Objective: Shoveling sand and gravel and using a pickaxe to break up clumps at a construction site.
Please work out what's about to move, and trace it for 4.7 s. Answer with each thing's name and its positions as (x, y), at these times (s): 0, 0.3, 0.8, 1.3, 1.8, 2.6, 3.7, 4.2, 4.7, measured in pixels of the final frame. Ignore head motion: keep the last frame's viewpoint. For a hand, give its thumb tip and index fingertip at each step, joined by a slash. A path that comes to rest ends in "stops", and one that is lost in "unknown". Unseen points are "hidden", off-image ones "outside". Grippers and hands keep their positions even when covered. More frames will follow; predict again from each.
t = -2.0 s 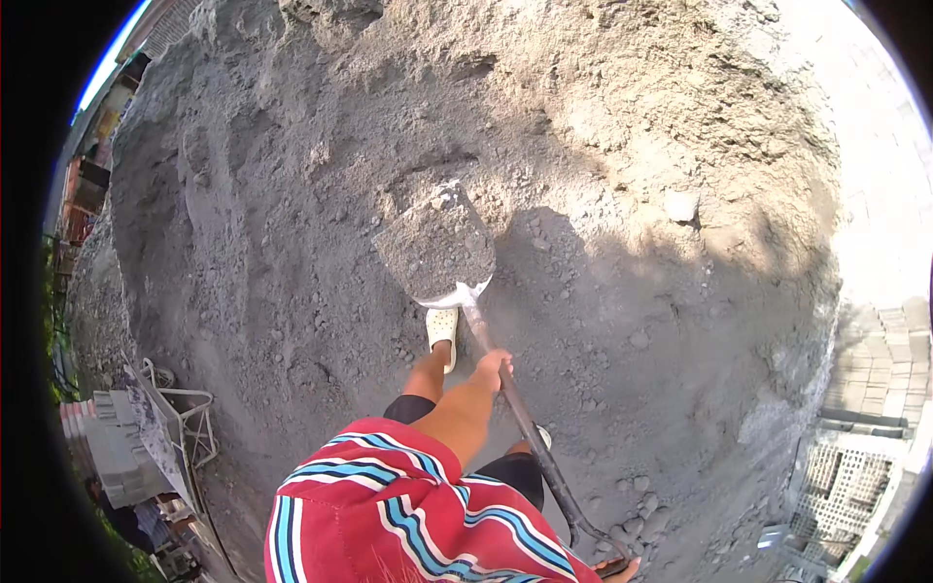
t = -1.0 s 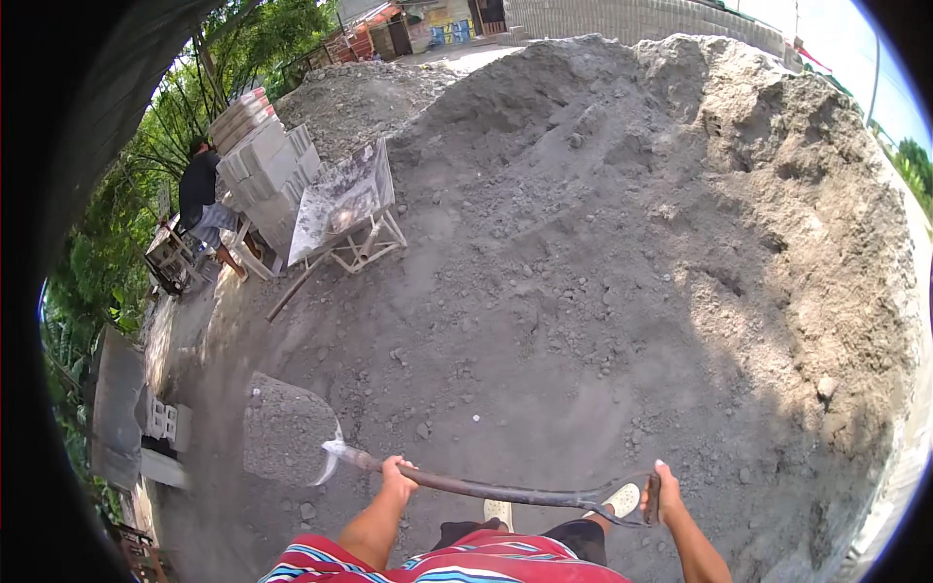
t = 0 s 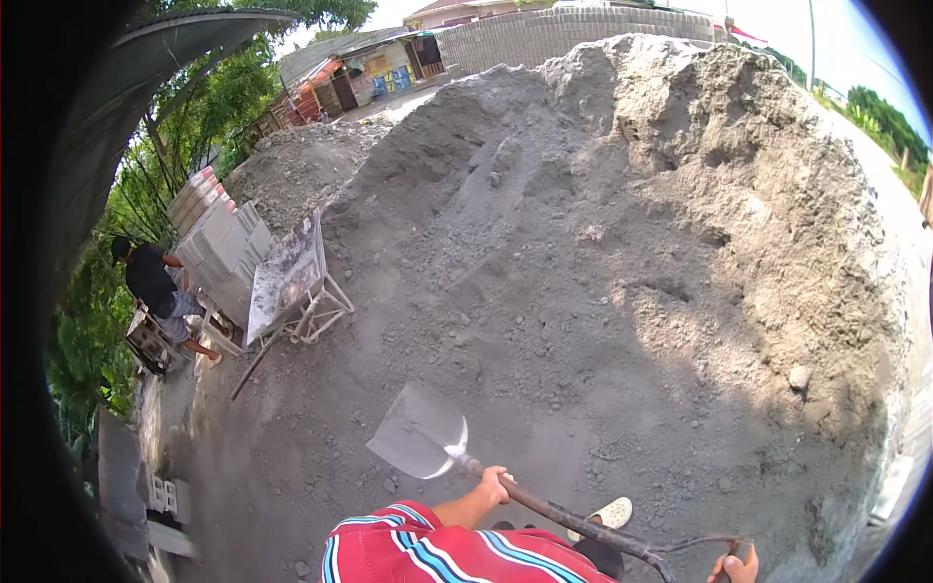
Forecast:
metal shovel with D-handle: (513, 491) (587, 412) (692, 476) (669, 349) (662, 371) (570, 549) (556, 457) (667, 440) (673, 398)
left hand: (506, 470)/(504, 474) (583, 393)/(580, 400) (698, 484)/(693, 486) (675, 361)/(673, 366) (666, 369)/(663, 372) (567, 535)/(565, 538) (534, 431)/(530, 435) (668, 441)/(663, 443) (677, 402)/(673, 404)
right hand: (726, 561)/(731, 546) (779, 519)/(768, 524) outside (717, 467)/(701, 469) (695, 536)/(674, 532) (804, 568)/outside (741, 552)/(749, 540) outside (784, 496)/(765, 499)

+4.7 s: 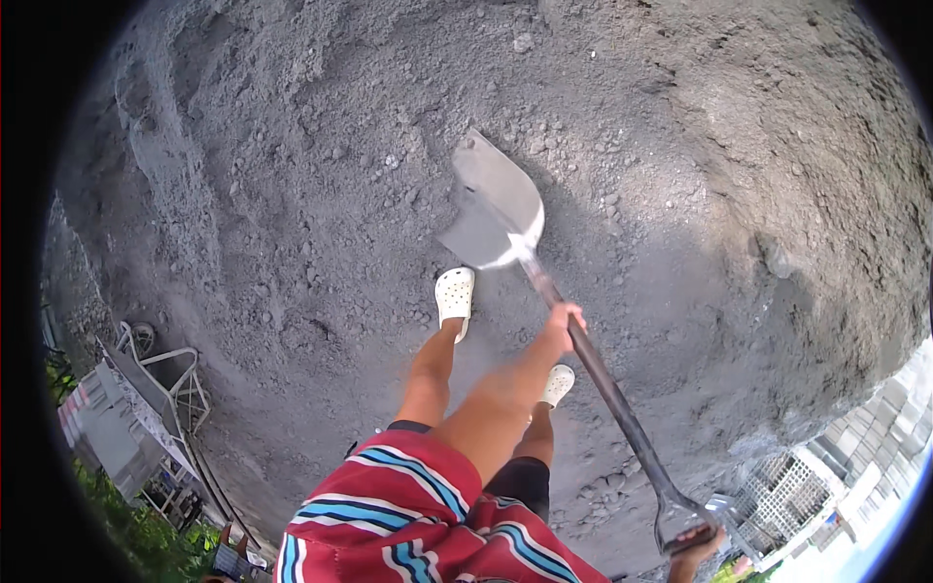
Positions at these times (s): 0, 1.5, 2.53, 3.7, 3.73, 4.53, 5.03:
metal shovel with D-handle: (573, 326) (518, 548) outside (531, 348) (497, 338) (547, 478) (551, 537)
left hand: (579, 310)/(574, 316) (495, 505)/(496, 509) (499, 508)/(499, 512) (542, 336)/(539, 342) (511, 330)/(508, 336) (540, 444)/(536, 447) (543, 517)/(546, 516)
right hand: (724, 525)/(704, 527) (738, 533)/(726, 536) outside (708, 491)/(691, 501) (689, 481)/(673, 492) (708, 539)/(694, 545) (740, 577)/(729, 575)

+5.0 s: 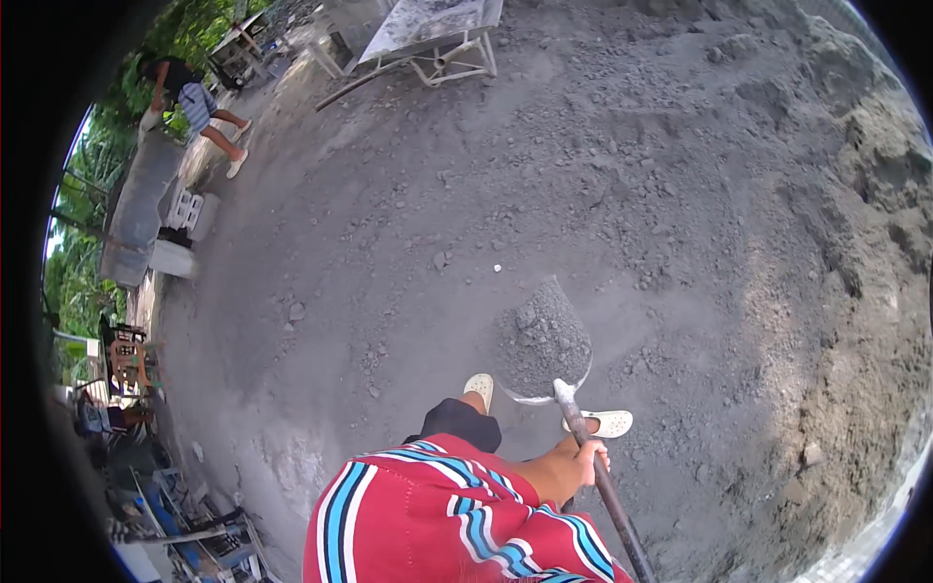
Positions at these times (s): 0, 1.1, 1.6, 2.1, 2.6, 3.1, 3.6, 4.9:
metal shovel with D-handle: (596, 465) (477, 380) (699, 312) (744, 402) (796, 295) (789, 295) (732, 429) (551, 357)
left hand: (602, 446)/(599, 451) (474, 347)/(468, 348) (685, 271)/(680, 278) (737, 398)/(732, 399) (783, 310)/(781, 312) (784, 293)/(782, 294) (729, 417)/(726, 417) (533, 337)/(530, 335)
right hand: outside (647, 549)/(660, 532) (714, 542)/(699, 534) outside (804, 436)/(796, 426) (754, 462)/(749, 446) outside (760, 484)/(766, 488)

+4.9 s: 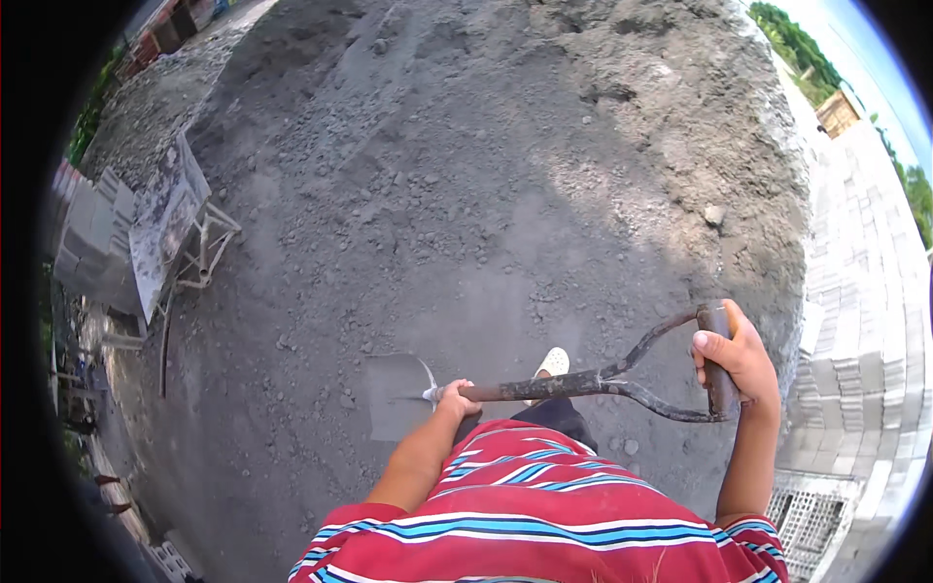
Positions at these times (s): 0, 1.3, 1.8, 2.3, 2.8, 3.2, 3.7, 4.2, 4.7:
metal shovel with D-handle: (488, 394) (675, 301) (578, 143) (586, 186) (608, 316) (371, 411) (427, 404) (584, 221) (631, 253)
left hand: (460, 383)/(457, 385) (679, 301)/(675, 304) (573, 149)/(573, 150) (582, 186)/(580, 188) (572, 314)/(571, 318) (334, 409)/(336, 416) (374, 413)/(372, 413) (530, 205)/(527, 210) (610, 238)/(606, 239)
right hand: (693, 338)/(702, 326) (822, 403)/(805, 404) (693, 229)/(678, 229) (704, 329)/(689, 333) (782, 367)/(772, 384) (592, 321)/(592, 345) (559, 326)/(571, 308) (743, 374)/(731, 373) (668, 434)/(648, 428)

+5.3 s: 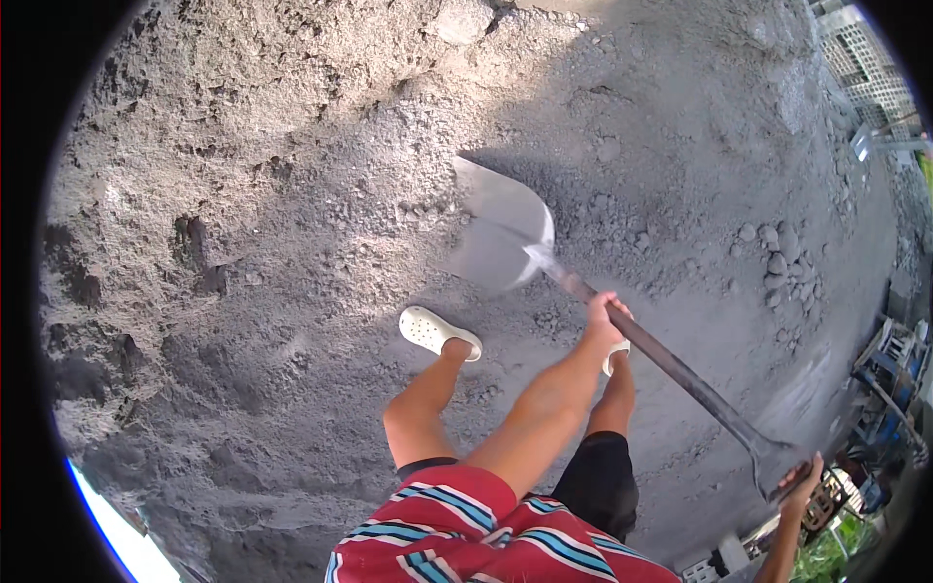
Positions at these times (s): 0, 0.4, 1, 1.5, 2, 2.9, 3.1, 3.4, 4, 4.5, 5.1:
metal shovel with D-handle: (618, 318) (509, 296) (708, 402) (686, 545) (705, 546) (602, 498) (700, 372) (786, 368) (405, 310) (596, 411) (656, 519)
left hand: (614, 299)/(611, 308) (486, 270)/(484, 276) (681, 375)/(681, 381) (663, 544)/(665, 542) (677, 509)/(678, 509) (542, 452)/(545, 458) (681, 340)/(679, 346) (787, 339)/(784, 347) (400, 279)/(399, 284) (571, 382)/(572, 386) (642, 521)/(646, 519)
right hand: (820, 457)/(801, 458) (750, 383)/(735, 402) (893, 349)/(883, 366) (739, 449)/(747, 444) outside (827, 386)/(817, 406) (869, 400)/(855, 414) (903, 436)/(888, 449) (721, 378)/(699, 397) (840, 370)/(824, 379) (781, 434)/(788, 426)

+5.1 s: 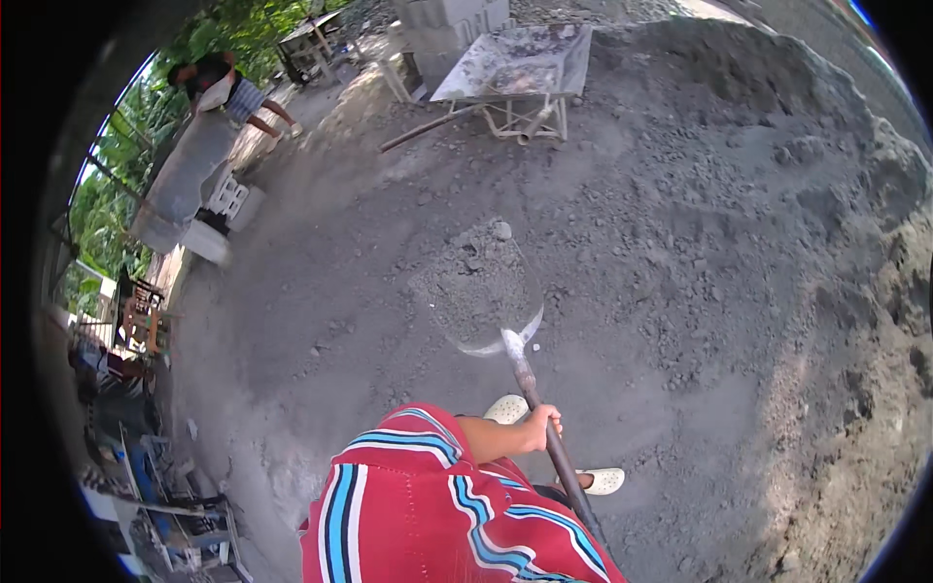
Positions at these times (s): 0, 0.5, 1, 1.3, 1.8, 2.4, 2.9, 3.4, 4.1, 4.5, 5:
metal shovel with D-handle: (550, 433) (372, 333) (605, 429) (734, 466) (662, 533) (769, 483) (728, 474) (627, 554) (289, 422) (413, 503) (507, 541)
left hand: (554, 415)/(550, 418) (384, 312)/(384, 314) (600, 384)/(595, 386) (743, 433)/(736, 433) (655, 532)/(653, 528) (754, 475)/(754, 473) (719, 463)/(717, 461) (634, 533)/(630, 533) (319, 377)/(316, 378) (449, 461)/(444, 463) (520, 491)/(516, 493)
right hand: outside (565, 428)/(590, 422) outside outside outside outside outside outside outside outside outside

